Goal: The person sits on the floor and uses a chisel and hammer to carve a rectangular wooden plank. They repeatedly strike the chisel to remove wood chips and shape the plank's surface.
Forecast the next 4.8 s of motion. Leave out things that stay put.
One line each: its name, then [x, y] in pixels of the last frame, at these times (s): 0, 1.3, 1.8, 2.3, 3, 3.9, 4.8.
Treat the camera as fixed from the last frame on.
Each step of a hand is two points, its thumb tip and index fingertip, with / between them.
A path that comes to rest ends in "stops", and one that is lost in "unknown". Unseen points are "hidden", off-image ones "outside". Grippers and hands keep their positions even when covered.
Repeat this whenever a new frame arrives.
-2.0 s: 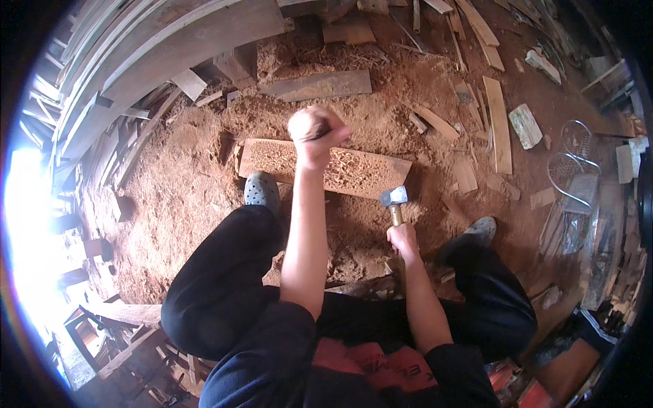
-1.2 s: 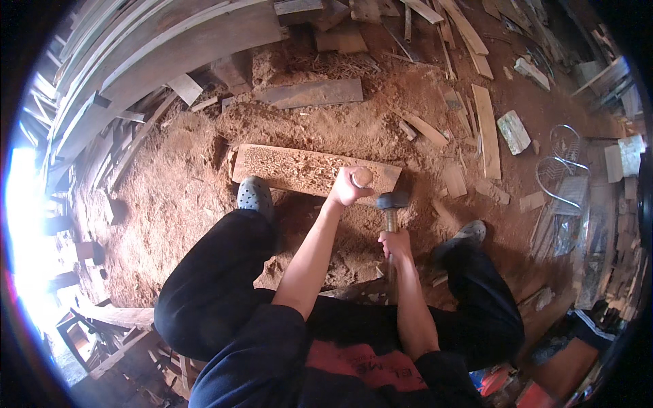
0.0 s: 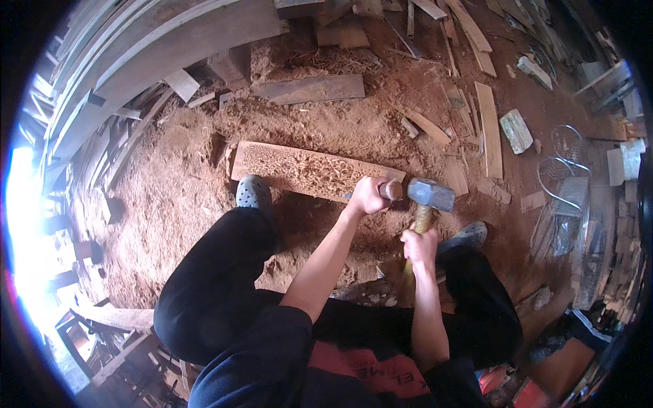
wooden-handled chisel: [371, 193] [373, 192] [369, 187] [371, 179] [359, 153] [373, 184] [396, 201]
steel hammer with yellow handle: [422, 222] [537, 261] [461, 216] [417, 212] [399, 229] [395, 228] [414, 230]
left hand: [390, 199]/[389, 189] [387, 201]/[387, 192] [384, 198]/[381, 191] [384, 196]/[387, 185] [371, 159]/[369, 155] [379, 184]/[380, 174] [408, 217]/[414, 205]
right hand: [405, 234]/[410, 236] [510, 251]/[521, 253] [438, 227]/[444, 225] [400, 232]/[404, 237] [392, 245]/[396, 247] [390, 241]/[391, 245] [403, 240]/[408, 240]

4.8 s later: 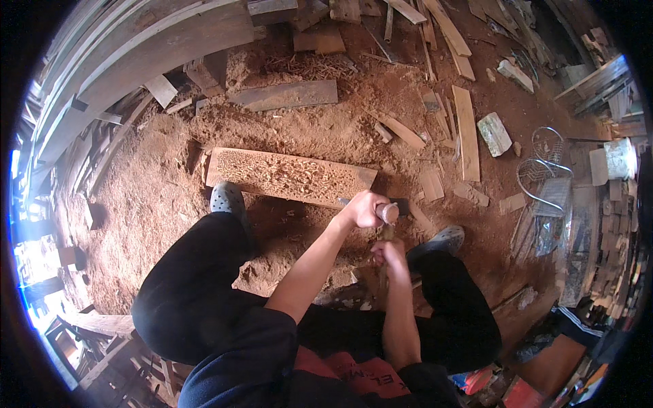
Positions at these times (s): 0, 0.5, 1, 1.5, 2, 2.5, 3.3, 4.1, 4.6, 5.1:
wooden-handled chisel: [366, 207] [364, 200] [362, 201] [315, 176] [363, 208] [366, 210] [365, 203] [323, 178] [350, 186] [373, 213]
steel hammer with yellow handle: [387, 235] [473, 292] [473, 277] [418, 243] [413, 238] [429, 244] [434, 247] [422, 254] [403, 243] [497, 273]
left hand: [379, 222]/[385, 210] [376, 212]/[380, 201] [375, 213]/[377, 202] [327, 190]/[326, 176] [379, 219]/[381, 210] [380, 223]/[385, 214] [380, 206]/[386, 196] [337, 184]/[334, 178] [362, 196]/[365, 187] [384, 224]/[392, 217]
right hand: [375, 245]/[380, 245] [456, 268]/[458, 274] [448, 251]/[455, 256] [402, 257]/[407, 259] [399, 254]/[403, 256] [411, 253]/[418, 252] [413, 255]/[420, 254] [403, 259]/[410, 259] [386, 249]/[392, 250] [483, 262]/[488, 263]

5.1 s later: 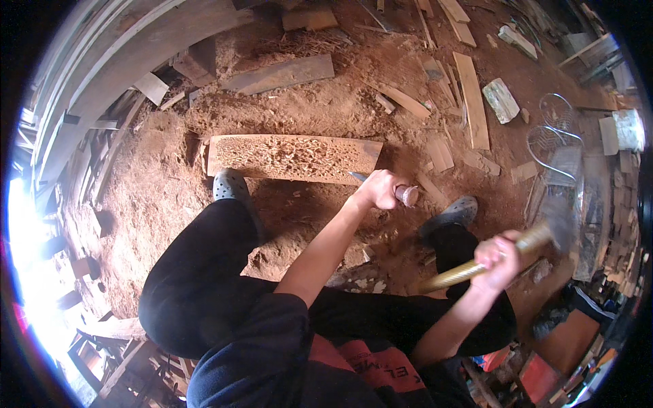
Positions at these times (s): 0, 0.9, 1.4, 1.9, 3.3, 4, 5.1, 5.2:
wooden-handled chisel: [383, 187] [380, 179] [338, 155] [298, 125] [365, 153] [290, 123] [325, 160] [323, 161]
steel hammer with yellow handle: [515, 248] [422, 219] [441, 230] [434, 223] [456, 213] [387, 194] [367, 196] [368, 194]
left hand: [394, 198]/[402, 191] [397, 188]/[403, 180] [353, 165]/[351, 149] [307, 133]/[296, 119] [388, 164]/[384, 154] [308, 124]/[302, 116] [344, 161]/[340, 155] [343, 164]/[341, 158]
right hand: [501, 236]/[506, 237] [417, 229]/[422, 228] [423, 231]/[429, 232] [416, 226]/[422, 226] [436, 212]/[441, 214] [377, 207]/[383, 208] [356, 203]/[363, 211] [357, 203]/[365, 208]

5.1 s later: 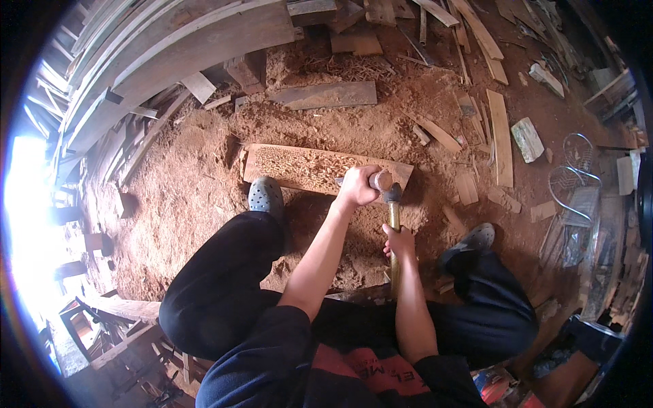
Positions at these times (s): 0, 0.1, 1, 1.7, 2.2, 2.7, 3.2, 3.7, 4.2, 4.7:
wooden-handled chisel: [362, 182] [360, 183] [358, 179] [355, 182] [354, 182] [281, 151] [365, 188] [363, 184] [366, 183] [366, 175]
steel hammer with yellow handle: [395, 220] [396, 219] [455, 217] [476, 230] [408, 231] [409, 216] [397, 220] [396, 219] [398, 219] [488, 224]
left hand: [380, 185]/[377, 179] [378, 188]/[377, 181] [376, 181]/[375, 173] [373, 184]/[375, 177] [370, 185]/[371, 177] [297, 154]/[288, 142] [380, 199]/[386, 192] [381, 190]/[382, 183] [382, 190]/[385, 182] [382, 176]/[382, 171]
right hand: [384, 226]/[389, 234] [385, 226]/[391, 232] [438, 215]/[441, 219] [444, 226]/[453, 229] [395, 236]/[396, 240] [400, 229]/[404, 233] [396, 232]/[398, 233] [391, 230]/[396, 230] [391, 232]/[395, 232] [451, 208]/[458, 211]

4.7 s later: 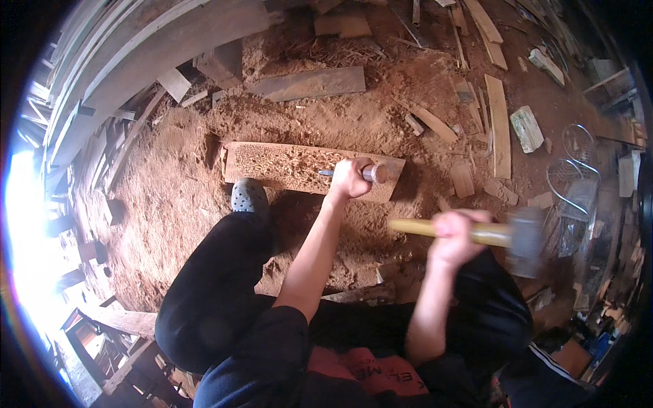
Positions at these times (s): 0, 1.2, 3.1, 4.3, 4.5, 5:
wooden-handled chisel: [353, 173] [320, 162] [326, 164] [358, 176] [356, 176] [332, 174]
steel hammer with yellow handle: [485, 235] [385, 214] [384, 219] [410, 207] [479, 231] [398, 220]
left hand: [370, 174]/[371, 168] [334, 167]/[331, 160] [334, 165]/[332, 160] [375, 183]/[377, 174] [373, 182]/[374, 174] [344, 178]/[345, 169]
right hand: [445, 215]/[452, 219] [375, 229]/[378, 233] [379, 230]/[381, 234] [395, 221]/[400, 214] [453, 224]/[462, 224] [388, 230]/[390, 234]

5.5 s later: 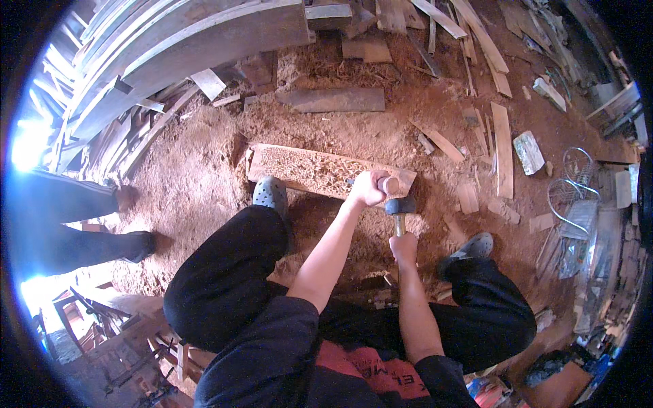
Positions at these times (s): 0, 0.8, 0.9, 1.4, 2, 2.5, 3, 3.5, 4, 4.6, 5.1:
wooden-handled chisel: [371, 185] [356, 178] [374, 194] [375, 198] [375, 190] [373, 187] [371, 188] [334, 167] [315, 165] [359, 180] [385, 188]
steel hammer with yellow handle: [400, 228] [398, 227] [398, 227] [395, 227] [408, 237] [428, 220] [416, 218] [402, 226] stops
left hand: [386, 193]/[388, 182] [363, 186]/[366, 178] [388, 203]/[390, 193] [394, 206]/[392, 198] [391, 195]/[390, 188] [389, 191]/[388, 182] [390, 196]/[389, 189] [344, 172]/[342, 166] [321, 164]/[312, 153] [369, 186]/[372, 177] [397, 196]/[395, 188]
right hand: [396, 238]/[397, 242] [393, 239]/[397, 238] [396, 240]/[399, 238] [394, 240]/[397, 238] [392, 240]/[400, 245] [408, 225]/[414, 222] [398, 233]/[403, 234] [393, 237]/[393, 244] stops

